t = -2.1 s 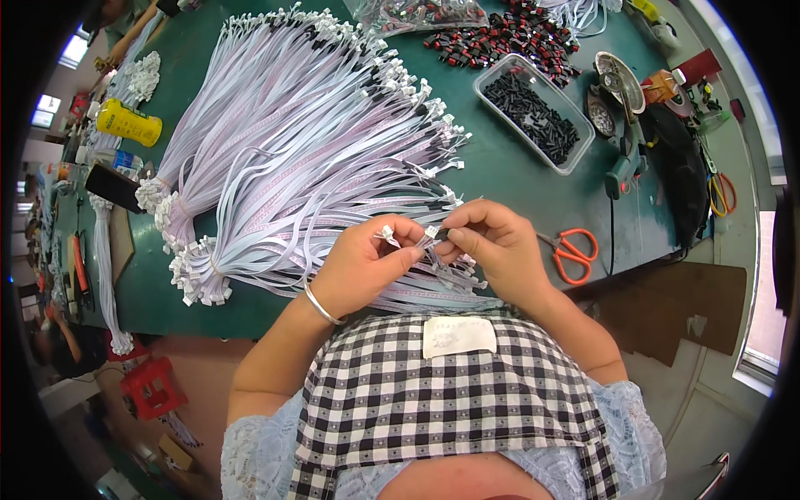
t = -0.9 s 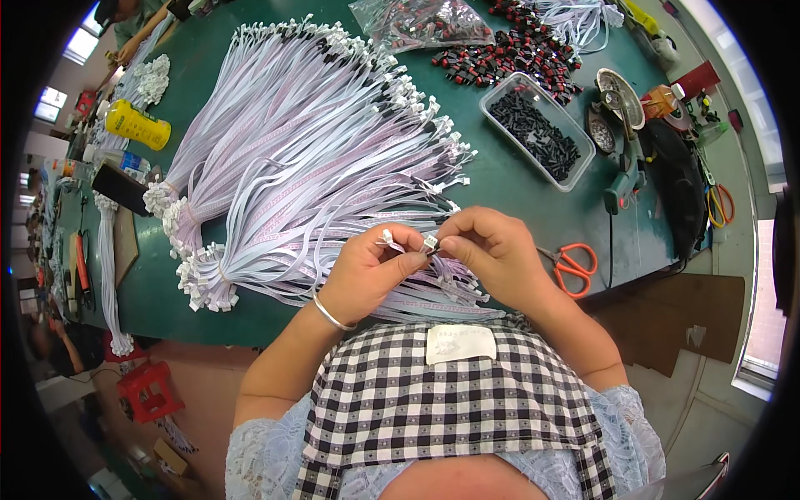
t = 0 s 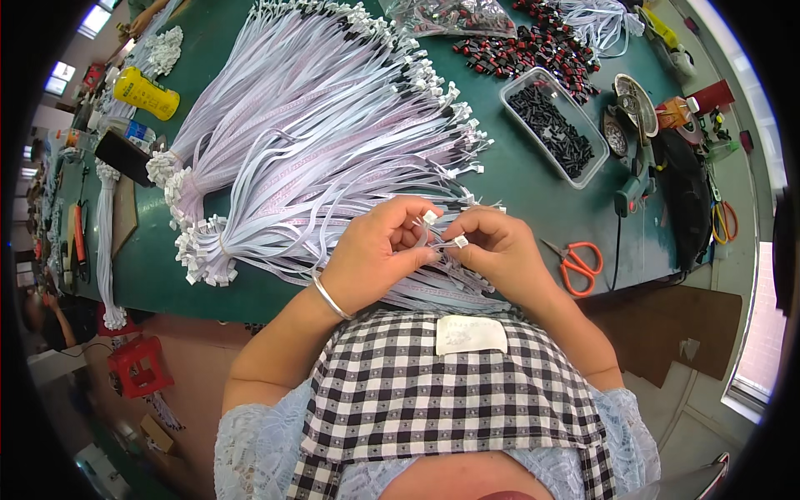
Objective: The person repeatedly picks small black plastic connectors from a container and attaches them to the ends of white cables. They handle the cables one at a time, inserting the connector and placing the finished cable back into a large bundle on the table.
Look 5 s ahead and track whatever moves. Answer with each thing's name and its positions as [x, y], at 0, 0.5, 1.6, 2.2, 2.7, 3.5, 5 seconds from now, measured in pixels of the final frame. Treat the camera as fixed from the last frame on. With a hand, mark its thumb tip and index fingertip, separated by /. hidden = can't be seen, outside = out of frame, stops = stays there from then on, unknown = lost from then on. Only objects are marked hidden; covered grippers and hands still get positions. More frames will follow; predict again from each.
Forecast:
tied bundle of white ribbon cables: [331, 194] [331, 194] [312, 196] [302, 200] [310, 197] [310, 217] [362, 200]
white ribbon cable with plugs: [438, 239] [431, 179] hidden hidden hidden hidden hidden
left hand: [431, 259]/[436, 217] [428, 162]/[431, 141] [462, 196]/[479, 172] [263, 185]/[263, 161] [281, 158]/[283, 140] [296, 152]/[298, 137] [417, 148]/[418, 137]
right hand: [449, 244]/[447, 234] [469, 191]/[467, 187] [400, 137]/[387, 91] [376, 120]/[377, 118] [383, 145]/[381, 134] [396, 142]/[383, 136] [548, 140]/[548, 129]

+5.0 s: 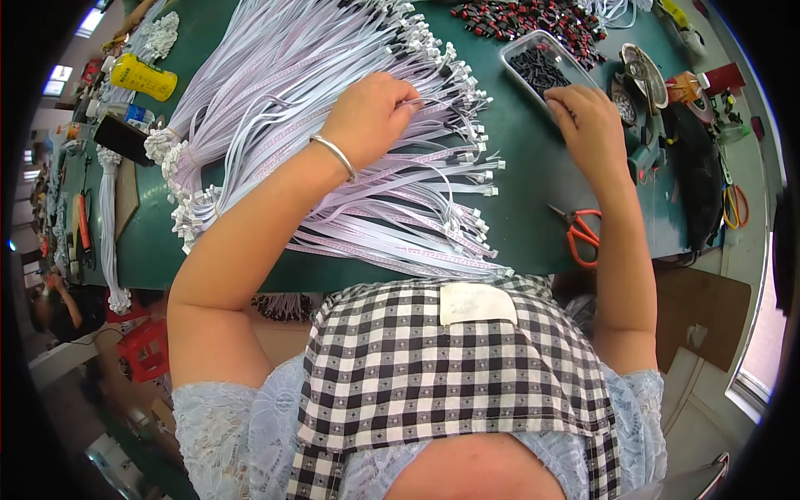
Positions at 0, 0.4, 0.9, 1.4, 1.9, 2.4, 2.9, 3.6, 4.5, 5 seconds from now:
white ribbon cable with plugs: hidden hidden [445, 174] [460, 200] [455, 208] [453, 207] [457, 210] stops
small black connector sleeve: hidden hidden hidden [559, 94] [503, 224] [504, 204] [484, 208] [473, 203] [470, 208] [467, 213]
left hand: [414, 110]/[415, 100] [400, 169]/[419, 146] [439, 175]/[451, 167] [456, 207]/[460, 198] [457, 216]/[457, 212] [455, 216]/[458, 211] [458, 215]/[457, 210] [456, 217]/[456, 210] [456, 217]/[455, 211] [450, 219]/[457, 207]
right hand: [551, 103]/[551, 92] [562, 101]/[556, 88] [561, 106]/[561, 102] [575, 104]/[563, 91] [507, 223]/[511, 216] [509, 204]/[506, 198] [491, 206]/[488, 198] [479, 212]/[481, 200] [476, 214]/[478, 206] [475, 221]/[476, 212]

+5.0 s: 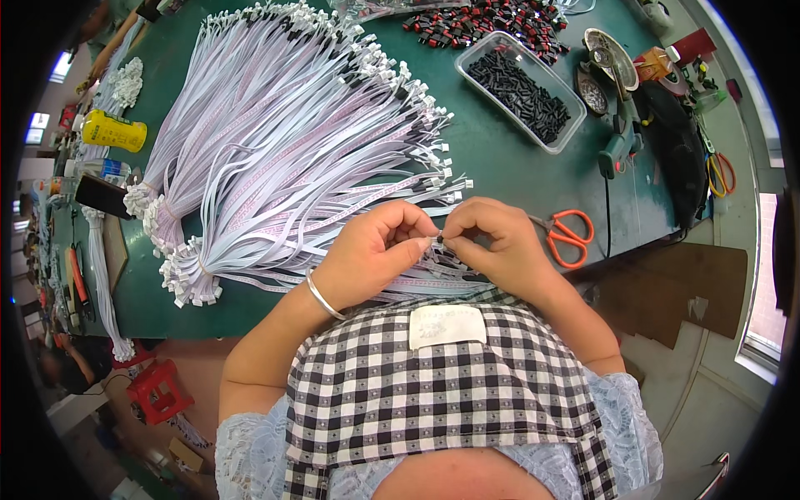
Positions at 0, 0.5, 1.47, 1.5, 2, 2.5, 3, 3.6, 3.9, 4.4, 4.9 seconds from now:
small black connector sleeve: hidden hidden hidden hidden hidden hidden [488, 211] [458, 231] [461, 223] [457, 228] [455, 232]
left hand: [424, 245]/[430, 231] [420, 257]/[432, 214] [406, 207]/[409, 192] [404, 206]/[407, 189] [409, 209]/[413, 192] [428, 223]/[433, 214] [438, 239]/[446, 227] [438, 229]/[436, 224] [440, 233]/[437, 228] stops
right hand: [450, 243]/[449, 234] [443, 251]/[444, 245] [527, 111]/[524, 101] [527, 109]/[524, 101] [537, 125]/[536, 119] [518, 209]/[512, 198] [495, 213]/[491, 204] [460, 237]/[459, 226] [464, 229]/[464, 218] [463, 232]/[463, 224] [464, 236]/[464, 229]

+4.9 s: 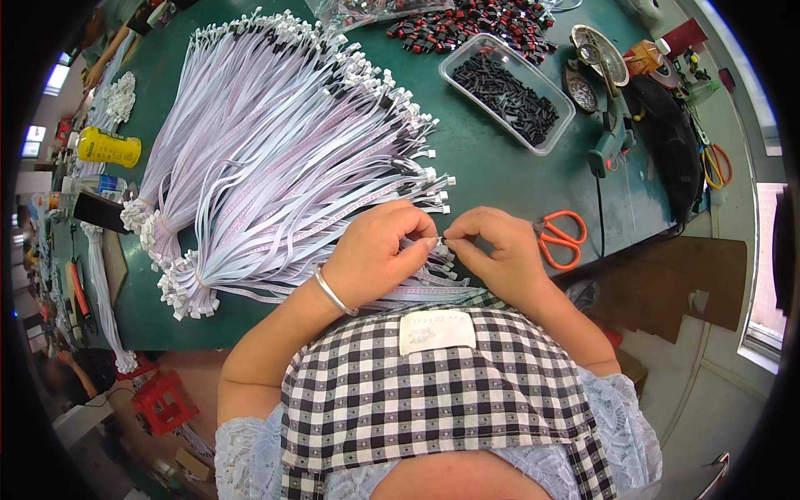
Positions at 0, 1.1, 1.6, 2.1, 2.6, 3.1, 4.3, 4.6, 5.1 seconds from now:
white ribbon cable with plugs: [434, 240] [406, 205] [425, 200] [427, 198] hidden hidden hidden hidden hidden
white ribbon cable with plugs: hidden hidden hidden [412, 220] [396, 204] stops
small black connector sleeve: [444, 239] [415, 207] hidden hidden hidden hidden hidden hidden hidden
small black connector sleeve: hidden hidden hidden hidden hidden hidden hidden [460, 280] [451, 248]
left hand: [428, 245]/[428, 238] [403, 214]/[399, 193] [400, 213]/[404, 205] [412, 219]/[409, 214] [403, 210]/[403, 204] [405, 220]/[403, 201] [404, 215]/[411, 210] stops
right hand: [453, 242]/[452, 235] [429, 214]/[423, 199] [449, 214]/[454, 207] [477, 171]/[479, 158] [519, 112]/[516, 106] [522, 113]/[516, 109] [467, 307]/[462, 307] [466, 277]/[460, 274] [442, 298]/[425, 301]

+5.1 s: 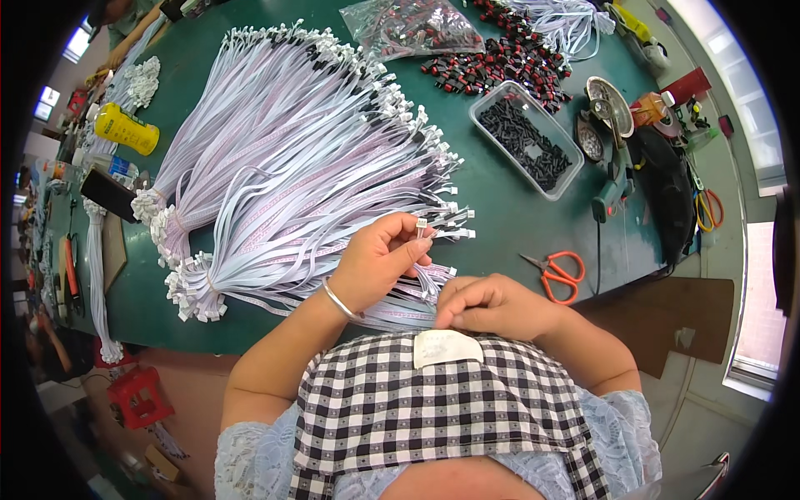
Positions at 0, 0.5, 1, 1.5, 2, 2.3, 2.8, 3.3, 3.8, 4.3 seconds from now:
white ribbon cable with plugs: [420, 232] [421, 233] [421, 236] [422, 237] [420, 237] [421, 237] [423, 242] [432, 250] [439, 231] [438, 223]
small black connector sleeve: [466, 279] [460, 252] [449, 229] [444, 231] [442, 231] [442, 235] [439, 242] [433, 243] [450, 230] [448, 223]
left hand: [425, 244]/[430, 235] [427, 244]/[430, 235] [428, 248]/[427, 242] [428, 248]/[426, 242] [427, 245]/[426, 240] [428, 248]/[427, 240] [428, 253]/[428, 240] [418, 251]/[421, 232] [395, 267]/[413, 260] [403, 257]/[414, 250]
right hand: [454, 324]/[438, 326] [466, 252]/[457, 247] [456, 232]/[451, 227] [452, 236]/[447, 228] [450, 236]/[448, 230] [450, 237]/[449, 230] [452, 247]/[449, 239] [446, 250]/[443, 238] [480, 242]/[483, 231] [448, 335]/[446, 314]

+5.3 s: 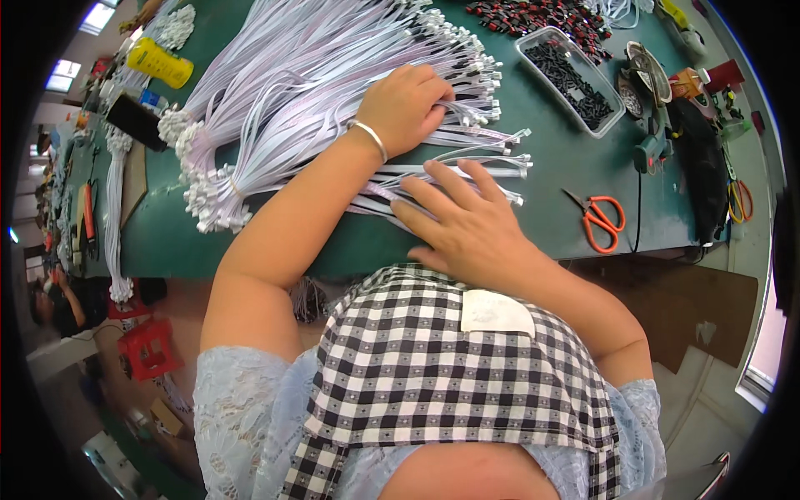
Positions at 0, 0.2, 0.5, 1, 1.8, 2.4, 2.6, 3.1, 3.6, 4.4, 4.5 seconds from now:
tied bundle of white ribbon cables: [338, 135] [330, 120] [331, 103] [327, 98] [320, 102] [313, 102] [316, 101] [332, 100] [331, 92] [323, 97] [323, 100]
left hand: [438, 106]/[446, 98] [445, 98]/[452, 88] [452, 92]/[457, 85] [441, 93]/[448, 84] [433, 99]/[441, 89] [427, 101]/[435, 91] [422, 96]/[431, 88] [359, 145]/[361, 122] [370, 147]/[370, 119] [375, 124]/[411, 100] [383, 127]/[417, 107]
right hand: [417, 246]/[407, 214] [438, 177]/[415, 160] [449, 144]/[419, 138] [440, 142]/[410, 138] [432, 138]/[401, 138] [421, 138]/[393, 137] [426, 152]/[405, 139] [481, 220]/[478, 185] [441, 133]/[460, 122] [474, 102]/[467, 95] [461, 95]/[454, 92]

